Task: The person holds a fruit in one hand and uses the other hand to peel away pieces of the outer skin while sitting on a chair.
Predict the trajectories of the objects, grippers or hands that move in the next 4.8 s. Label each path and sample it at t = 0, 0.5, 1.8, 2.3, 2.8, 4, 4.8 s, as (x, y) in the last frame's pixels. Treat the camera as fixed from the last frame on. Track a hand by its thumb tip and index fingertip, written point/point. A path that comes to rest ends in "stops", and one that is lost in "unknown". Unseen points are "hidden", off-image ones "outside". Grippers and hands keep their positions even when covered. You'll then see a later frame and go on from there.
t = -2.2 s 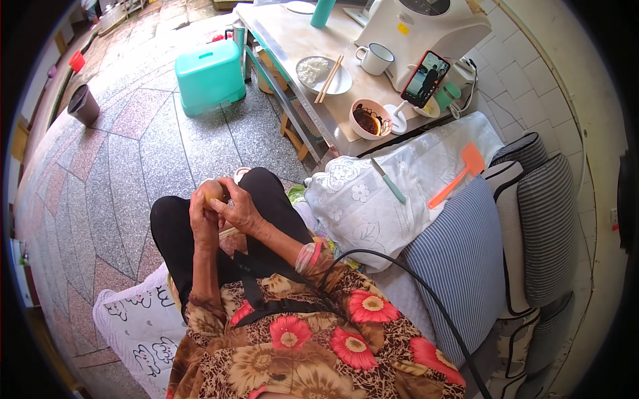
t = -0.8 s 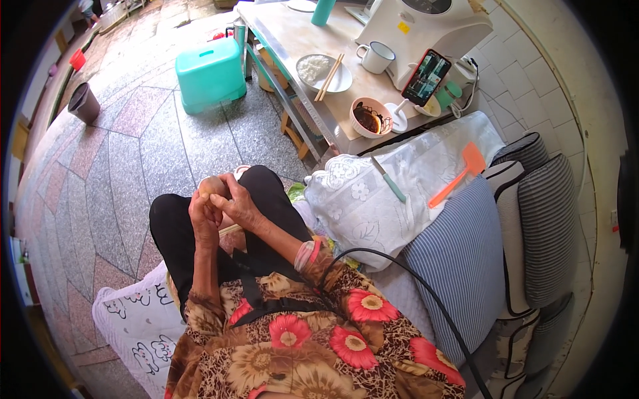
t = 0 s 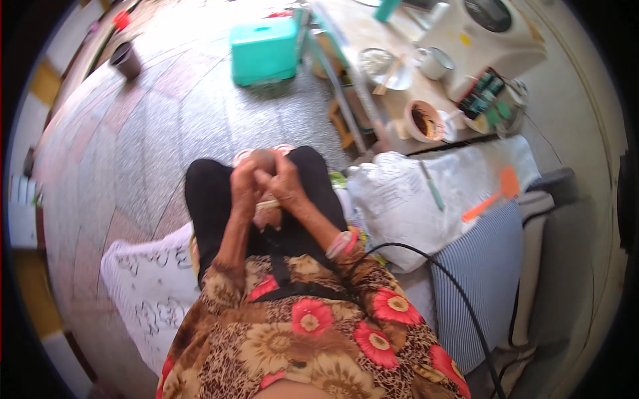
left hand: (248, 164)/(259, 160) (254, 162)/(265, 153) (253, 162)/(264, 163) (240, 159)/(257, 153) (245, 148)/(261, 153) (257, 156)/(272, 163) (263, 157)/(271, 163)
right hand: (258, 171)/(267, 153) (263, 168)/(272, 149) (263, 174)/(271, 152) (247, 167)/(255, 153) (250, 172)/(257, 160) (262, 136)/(265, 145) (270, 136)/(263, 143)

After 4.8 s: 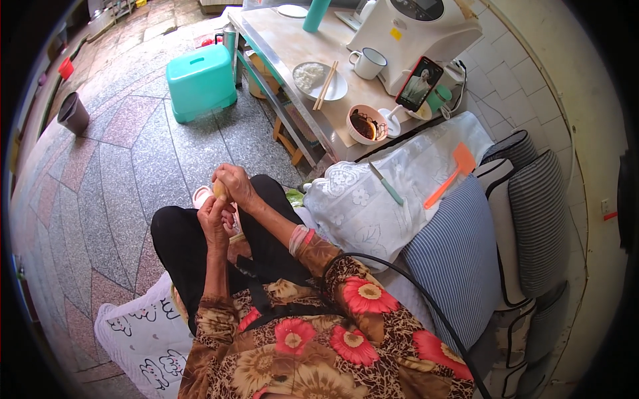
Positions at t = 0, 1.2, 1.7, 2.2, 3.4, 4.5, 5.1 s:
round yellow-brown fruit: (221, 190) (213, 191) (213, 190) (212, 190) (208, 202) stops
left hand: (219, 194)/(227, 198) (203, 195)/(211, 196) (203, 193)/(213, 193) (199, 193)/(208, 194) (189, 187)/(211, 183) (188, 187)/(214, 184) (194, 189)/(213, 188)
right hand: (220, 172)/(216, 180) (209, 191)/(221, 184) (213, 198)/(221, 185) (211, 201)/(219, 190) (206, 214)/(214, 188) (207, 215)/(210, 191) (209, 215)/(210, 193)

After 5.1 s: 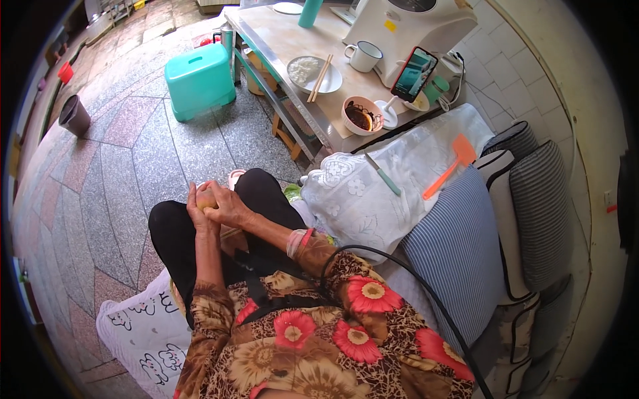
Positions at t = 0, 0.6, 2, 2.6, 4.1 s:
round yellow-brown fruit: (206, 200) (205, 200) (209, 189) stops
right hand: (206, 210)/(207, 188) (203, 210)/(205, 186) (209, 188)/(205, 185) (206, 190)/(212, 183) (205, 193)/(212, 182)

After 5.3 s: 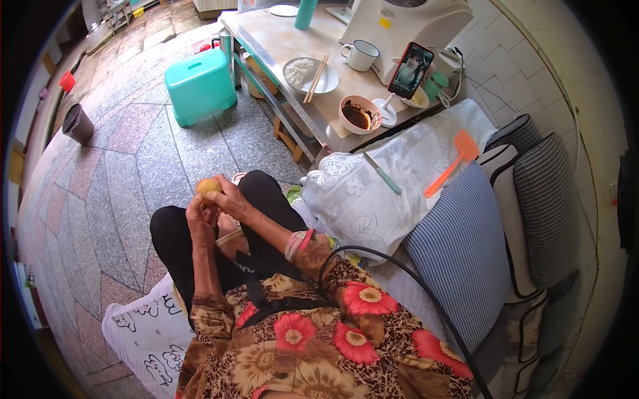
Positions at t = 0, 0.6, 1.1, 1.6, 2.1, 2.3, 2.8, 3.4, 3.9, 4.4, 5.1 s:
left hand: (196, 195)/(210, 192) (198, 195)/(208, 194) (196, 195)/(207, 194) (196, 194)/(208, 197) (195, 194)/(205, 198) (196, 192)/(209, 192) (199, 194)/(210, 196) (197, 194)/(207, 190) (203, 192)/(210, 188) (205, 189)/(213, 179) (204, 189)/(209, 185)
right hand: (208, 194)/(210, 186) (207, 194)/(212, 186) (205, 193)/(208, 185) (205, 194)/(210, 187) (202, 200)/(206, 184) (210, 187)/(210, 179) (207, 192)/(213, 182) (205, 192)/(205, 186) (210, 186)/(211, 184) (217, 181)/(210, 176) (210, 185)/(209, 180)

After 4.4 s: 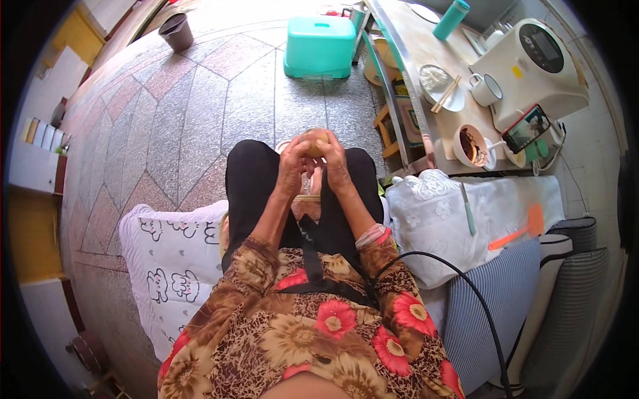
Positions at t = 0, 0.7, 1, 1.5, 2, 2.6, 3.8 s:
left hand: (305, 142)/(315, 137) (303, 142)/(308, 141) (302, 143)/(306, 142) (301, 142)/(305, 140) (302, 142)/(312, 142) (295, 142)/(302, 144) (295, 144)/(306, 149)
right hand: (321, 140)/(313, 132) (311, 141)/(310, 135) (314, 139)/(313, 135) (312, 140)/(309, 138) (313, 142)/(316, 137) (303, 148)/(310, 141) (304, 148)/(308, 141)

